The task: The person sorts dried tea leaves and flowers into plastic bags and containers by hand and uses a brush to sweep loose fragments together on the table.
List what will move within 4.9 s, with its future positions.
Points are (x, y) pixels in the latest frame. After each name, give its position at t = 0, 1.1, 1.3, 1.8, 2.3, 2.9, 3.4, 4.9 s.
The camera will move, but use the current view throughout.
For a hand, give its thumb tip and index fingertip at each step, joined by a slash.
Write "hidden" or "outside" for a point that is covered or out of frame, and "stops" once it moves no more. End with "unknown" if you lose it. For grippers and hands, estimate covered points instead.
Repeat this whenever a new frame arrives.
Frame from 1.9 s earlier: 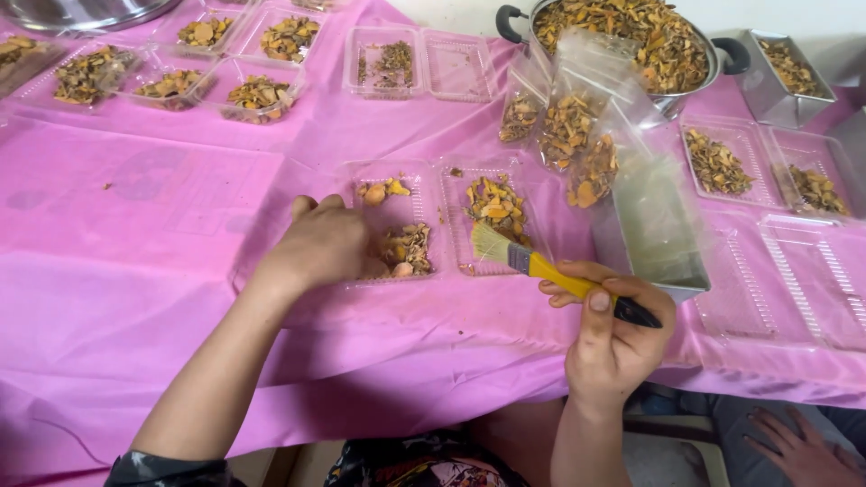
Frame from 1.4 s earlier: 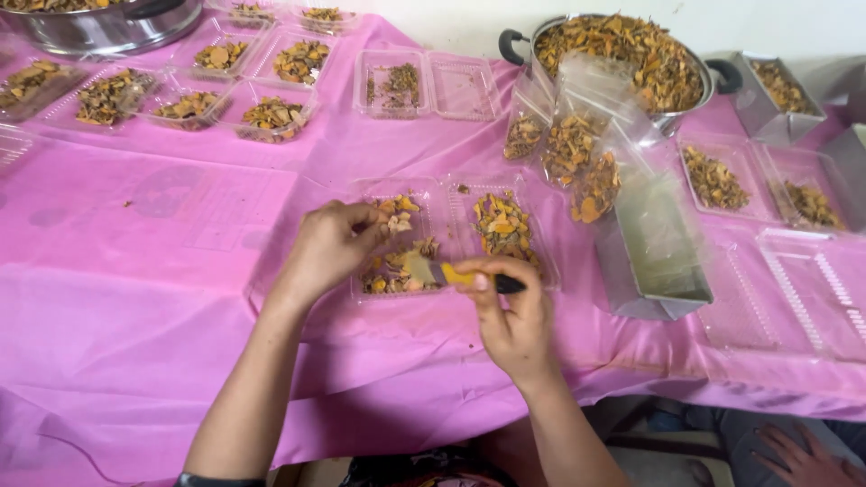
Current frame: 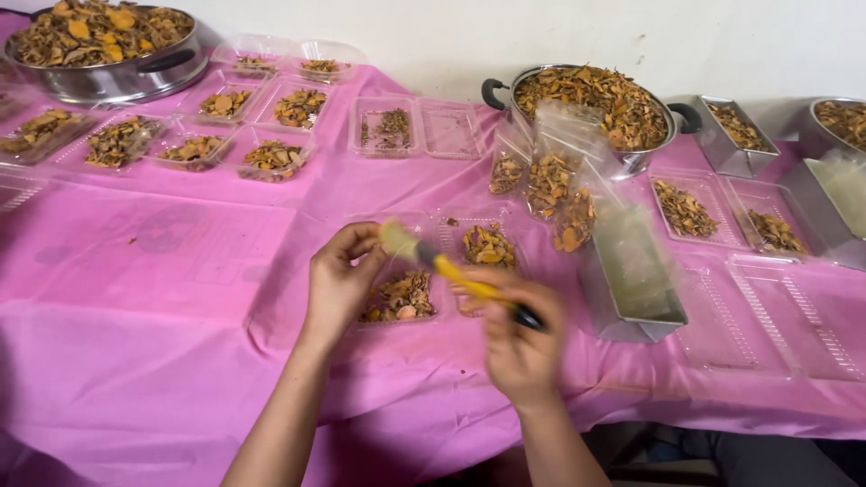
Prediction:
yellow-handled brush with black tip: (463, 277) (539, 293) (555, 280) (482, 289) (517, 284) (496, 290) (504, 288) (475, 299)
pale dried slice: hidden hidden hidden (401, 239) (409, 254) (412, 268) (398, 240) hidden
left hand: (387, 248)/(383, 231) (394, 295)/(396, 294) (395, 288)/(396, 297) (403, 234)/(405, 246) (401, 244)/(410, 243) (413, 285)/(416, 249) (392, 250)/(400, 226) (392, 264)/(393, 251)
right hand: (503, 306)/(511, 296) (575, 308)/(583, 296) (593, 300)/(603, 289) (520, 322)/(522, 308) (540, 299)/(546, 294) (532, 307)/(539, 300) (527, 293)/(531, 287) (497, 312)/(502, 305)

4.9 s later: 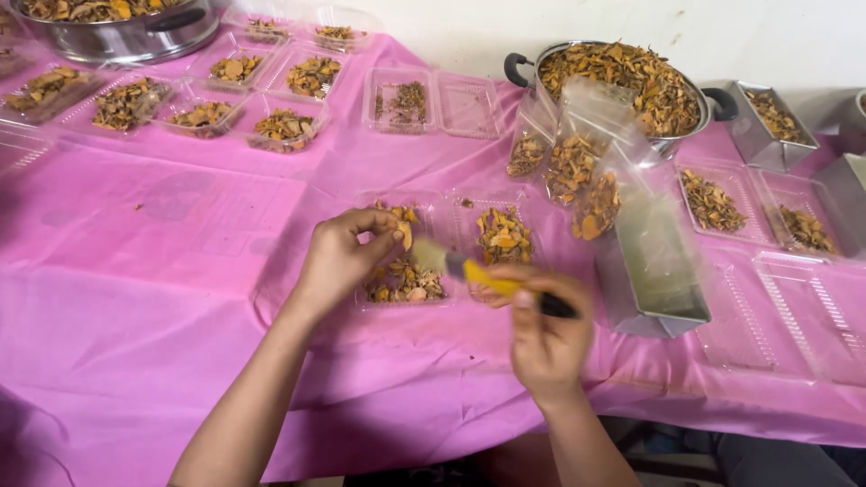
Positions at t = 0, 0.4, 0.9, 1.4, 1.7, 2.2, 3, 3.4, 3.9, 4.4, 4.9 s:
yellow-handled brush with black tip: (490, 279) (474, 271) (585, 288) (575, 286) (476, 291) (504, 286) (584, 310) (591, 297) (477, 293) (574, 307) (607, 324)
round peach-colored dried slice: (417, 294) (417, 294) (417, 294) (415, 277) (414, 244) (415, 236) hidden hidden hidden hidden hidden
left hand: (402, 238)/(404, 225) (410, 230)/(415, 215) (396, 241)/(389, 249) (403, 274)/(396, 282) (420, 255)/(429, 249) (422, 238)/(429, 230) (420, 263)/(408, 261) (416, 247)/(416, 248) (420, 250)/(427, 238) (372, 204)/(387, 201) (374, 213)/(386, 211)
right hand: (512, 293)/(518, 286) (512, 283)/(518, 278) (626, 305)/(635, 294) (612, 298)/(623, 290) (517, 307)/(525, 305) (560, 303)/(563, 295) (630, 329)/(641, 317) (633, 315)/(644, 304) (511, 308)/(516, 302) (608, 327)/(603, 313) (656, 355)/(664, 340)

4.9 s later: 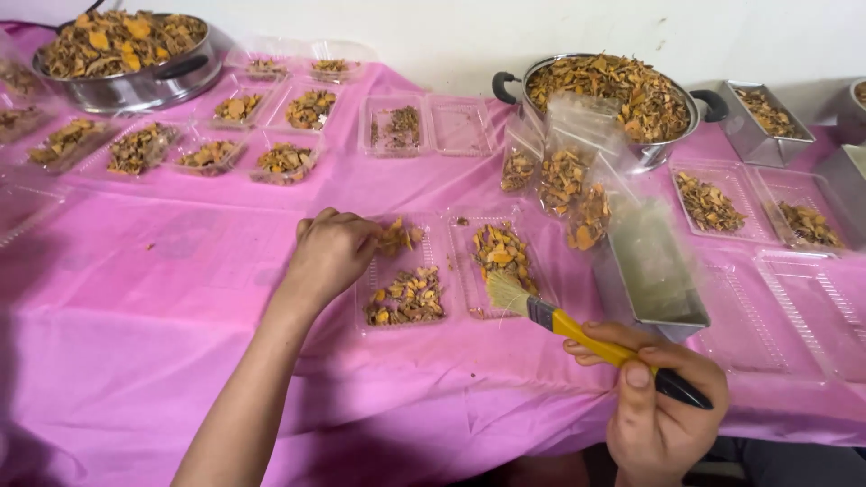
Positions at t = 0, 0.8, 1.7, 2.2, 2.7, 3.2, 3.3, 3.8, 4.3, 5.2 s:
yellow-handled brush with black tip: (590, 342) (585, 309) (545, 318) (480, 303) (497, 304) (583, 315) (595, 324) (591, 330) (572, 322) (534, 331)
light orange dried slice: hidden hidden (407, 280) (399, 267) (422, 240) (421, 227) hidden hidden hidden hidden
left hand: (369, 243)/(381, 239) (426, 307)/(415, 306) (397, 285)/(411, 287) (397, 270)/(404, 261) (420, 260)/(432, 245) (413, 227)/(418, 218) (408, 226)/(419, 219) (405, 304)/(399, 312) (406, 312)/(406, 314) (413, 274)/(423, 264)
right hand: (638, 372)/(647, 355) (625, 329)/(635, 316) (567, 328)/(565, 318) (512, 324)/(515, 312) (567, 321)/(562, 308) (639, 326)/(644, 318) (661, 340)/(665, 328) (652, 346)/(659, 334) (626, 335)/(635, 326) (576, 347)/(566, 338)

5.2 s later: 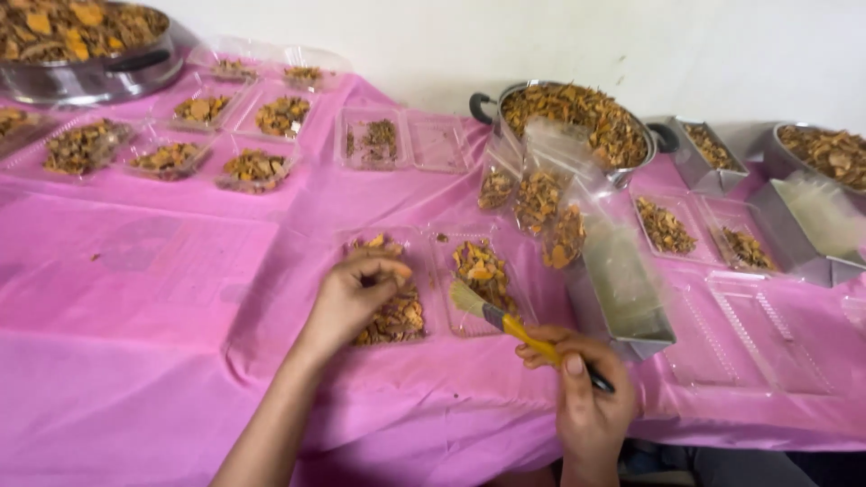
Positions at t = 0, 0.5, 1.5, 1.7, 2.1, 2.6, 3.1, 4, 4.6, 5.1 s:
yellow-handled brush with black tip: (528, 338) (478, 330) (536, 347) (528, 356) (532, 343) (508, 308) (525, 325) (471, 316) (547, 338) (452, 336)
orange dried slice: hidden hidden hidden hidden hidden (415, 268) (414, 297) (395, 279) hidden hidden
left hand: (398, 281)/(410, 271) (389, 278)/(396, 246) (394, 286)/(384, 290) (390, 292)/(386, 282) (398, 292)/(390, 293) (403, 273)/(410, 267) (395, 306)/(400, 302) (374, 274)/(393, 234) (399, 288)/(383, 288) (391, 282)/(400, 273)
right hand: (571, 353)/(558, 344) (505, 363)/(485, 350) (586, 366)/(568, 361) (579, 376)/(558, 369) (579, 358)/(558, 354) (553, 329)/(537, 325) (580, 351)/(562, 350) (505, 350)/(486, 345) (603, 365)/(581, 359) (494, 345)/(477, 347)

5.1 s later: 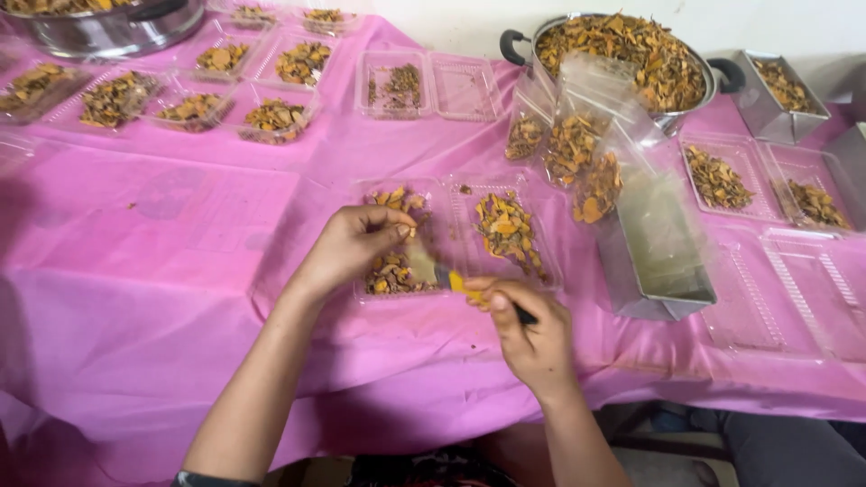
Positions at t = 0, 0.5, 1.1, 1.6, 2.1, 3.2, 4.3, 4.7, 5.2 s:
yellow-handled brush with black tip: (467, 287) (465, 283) (559, 300) (594, 311) (619, 319) (496, 296) (516, 273) (510, 293) (510, 296)
small dried fragment: hidden hidden hidden hidden hidden (425, 240) (339, 230) (324, 230) (322, 229)
left hand: (409, 233)/(418, 224) (409, 243)/(414, 229) (407, 224)/(392, 228) (411, 215)/(410, 208) (406, 191)/(399, 197) (416, 253)/(432, 221) (338, 235)/(338, 223) (319, 233)/(319, 219) (324, 234)/(320, 214)
right hand: (510, 296)/(493, 298) (508, 290)/(492, 296) (614, 317)/(589, 311) (656, 331)/(628, 328) (677, 335)/(652, 339) (531, 301)/(516, 305) (572, 264)/(552, 270) (580, 270)/(549, 274) (578, 270)/(548, 275)

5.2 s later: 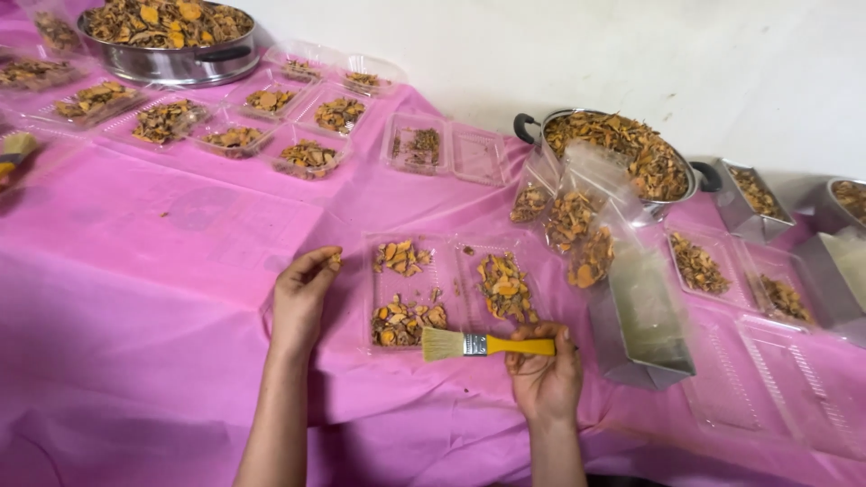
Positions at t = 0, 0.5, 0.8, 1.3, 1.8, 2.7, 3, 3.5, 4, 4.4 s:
yellow-handled brush with black tip: (502, 345) (495, 344) (492, 345) (521, 348) (481, 335) (585, 358) (480, 339) (523, 342) (545, 351) (467, 351)
small dried fragment: (336, 257) (342, 258) (374, 287) (378, 277) (387, 278) hidden hidden hidden hidden hidden
left hand: (337, 262)/(336, 243) (339, 266)/(342, 250) (374, 292)/(381, 280) (371, 283)/(380, 272) (385, 287)/(388, 271) (414, 292)/(410, 291) (427, 275)/(433, 269) (404, 249)/(403, 260) (376, 298)/(370, 306) (391, 286)/(399, 292)
right hand: (568, 328)/(540, 328) (559, 327)/(531, 329) (560, 327)/(531, 329) (586, 334)/(558, 335) (504, 370)/(486, 358) (631, 391)/(614, 379) (518, 372)/(503, 358) (562, 374)/(545, 363) (588, 390)/(573, 378) (501, 373)/(480, 365)

